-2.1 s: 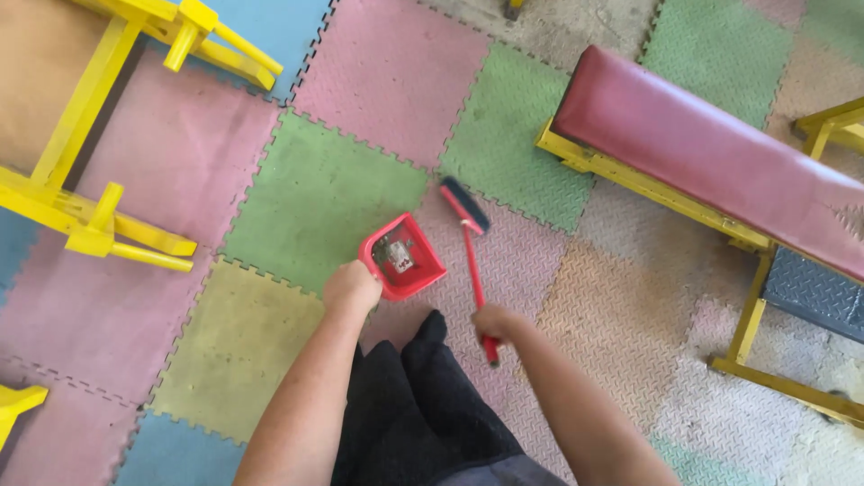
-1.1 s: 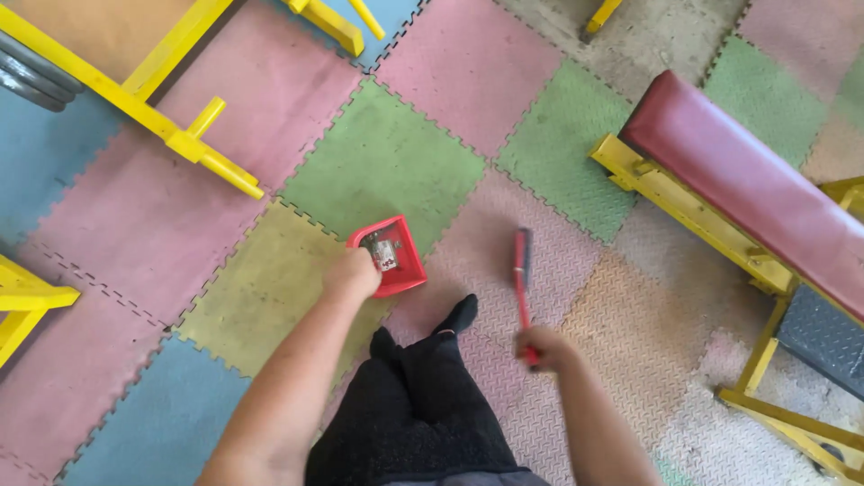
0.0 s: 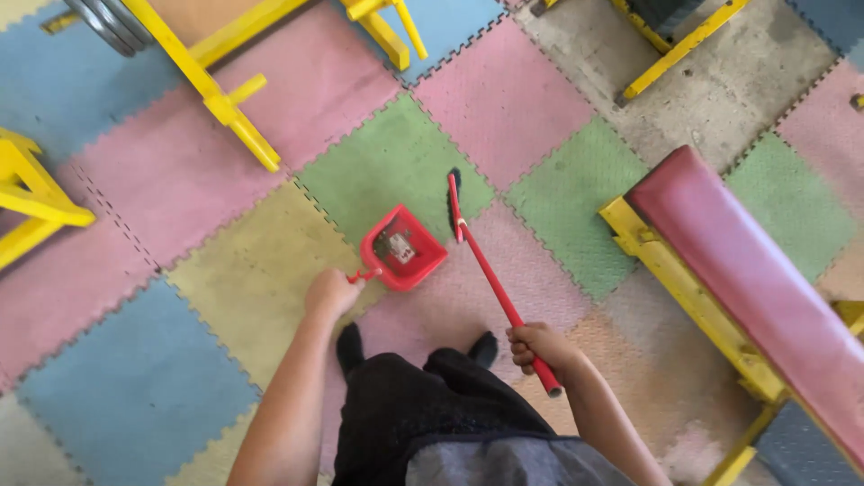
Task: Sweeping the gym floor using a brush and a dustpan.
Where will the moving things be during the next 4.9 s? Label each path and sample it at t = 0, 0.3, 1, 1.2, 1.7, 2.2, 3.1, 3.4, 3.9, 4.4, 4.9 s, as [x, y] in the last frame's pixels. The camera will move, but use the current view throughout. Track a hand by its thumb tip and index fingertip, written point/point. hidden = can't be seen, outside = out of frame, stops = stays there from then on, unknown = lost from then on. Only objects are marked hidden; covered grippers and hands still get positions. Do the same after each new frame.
red long-handled dustpan: [402, 248] [444, 248] [471, 218] [482, 202] [548, 148] [568, 124] [551, 129] [542, 138] [466, 156] [403, 182] [390, 187]
red broom with black bristles: [489, 273] [529, 268] [544, 237] [555, 220] [641, 140] [651, 119] [611, 120] [586, 182] [602, 115] [466, 233] [502, 160]
left hand: [363, 284]/[347, 293] [407, 281]/[390, 271] [440, 246]/[425, 236] [454, 235]/[440, 225] [522, 189]/[505, 183] [553, 153]/[530, 148] [552, 150]/[537, 153] [540, 165]/[523, 164] [447, 199]/[429, 193] [396, 199]/[387, 206] [388, 206]/[378, 209]
right hand: [509, 335]/[517, 341] [563, 318]/[566, 321] [566, 286]/[561, 291] [575, 260]/[569, 269] [662, 180]/[667, 191] [651, 159]/[654, 162] [637, 159]/[639, 164] [628, 214]/[637, 216] [635, 142]/[635, 148] [500, 279]/[504, 278] [535, 191]/[542, 196]

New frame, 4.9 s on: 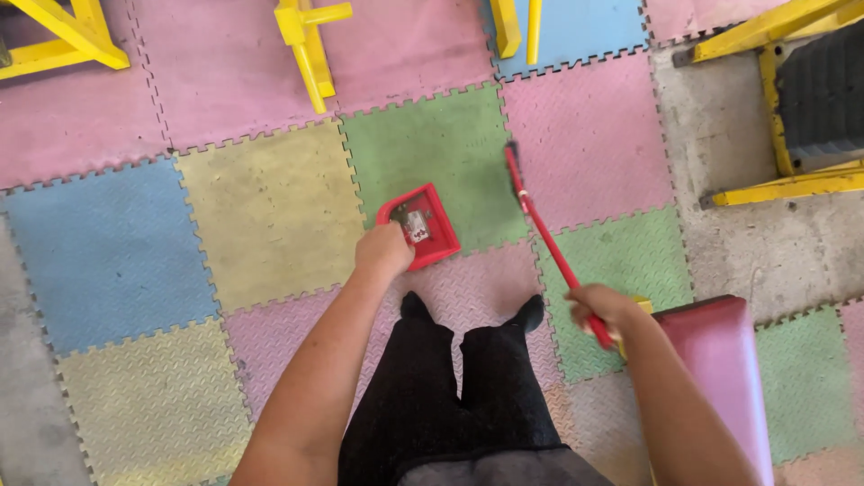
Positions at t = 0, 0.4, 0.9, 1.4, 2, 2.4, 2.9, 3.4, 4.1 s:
red long-handled dustpan: [420, 227] [405, 235] [367, 200] [334, 121] [318, 118] [298, 133] [286, 141] [285, 148] [439, 181]
red broom with black bristles: [551, 246] [463, 285] [555, 197] [482, 119] [468, 135] [414, 164] [408, 191] [361, 219] [530, 242]
left hand: [407, 248]/[397, 243] [389, 262]/[377, 261] [311, 242]/[301, 242] [305, 144]/[290, 154] [299, 130]/[285, 137] [277, 146]/[268, 149] [273, 157]/[271, 158] [268, 167]/[268, 176] [380, 206]/[365, 224]
right hand: [565, 297]/[569, 306] [475, 330]/[484, 332] [581, 240]/[575, 244] [485, 172]/[483, 171] [528, 176]/[541, 178] [417, 214]/[420, 220] [451, 239]/[459, 246] [381, 274]/[385, 283] [534, 302]/[532, 311]

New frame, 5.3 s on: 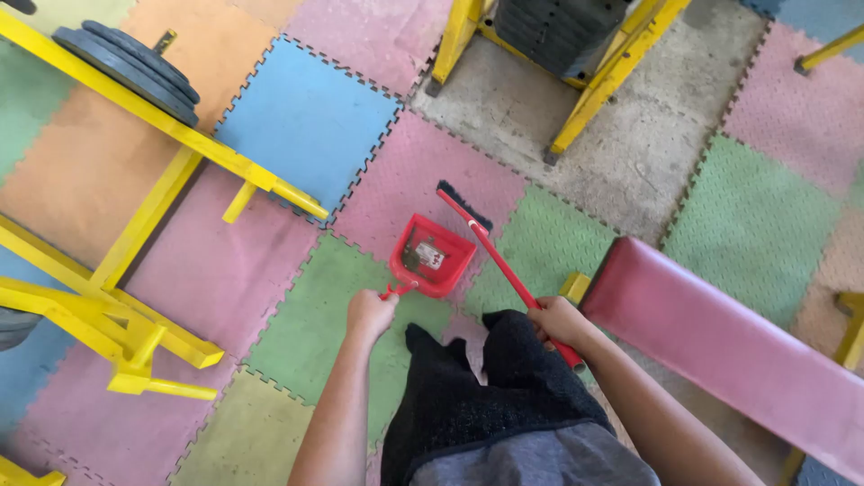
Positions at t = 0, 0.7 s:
red long-handled dustpan: [431, 257] [436, 209]
red broom with black bristles: [506, 270] [493, 132]
left hand: [396, 298]/[386, 316] [430, 262]/[433, 281]
right hand: [531, 316]/[532, 324] [525, 151]/[526, 154]

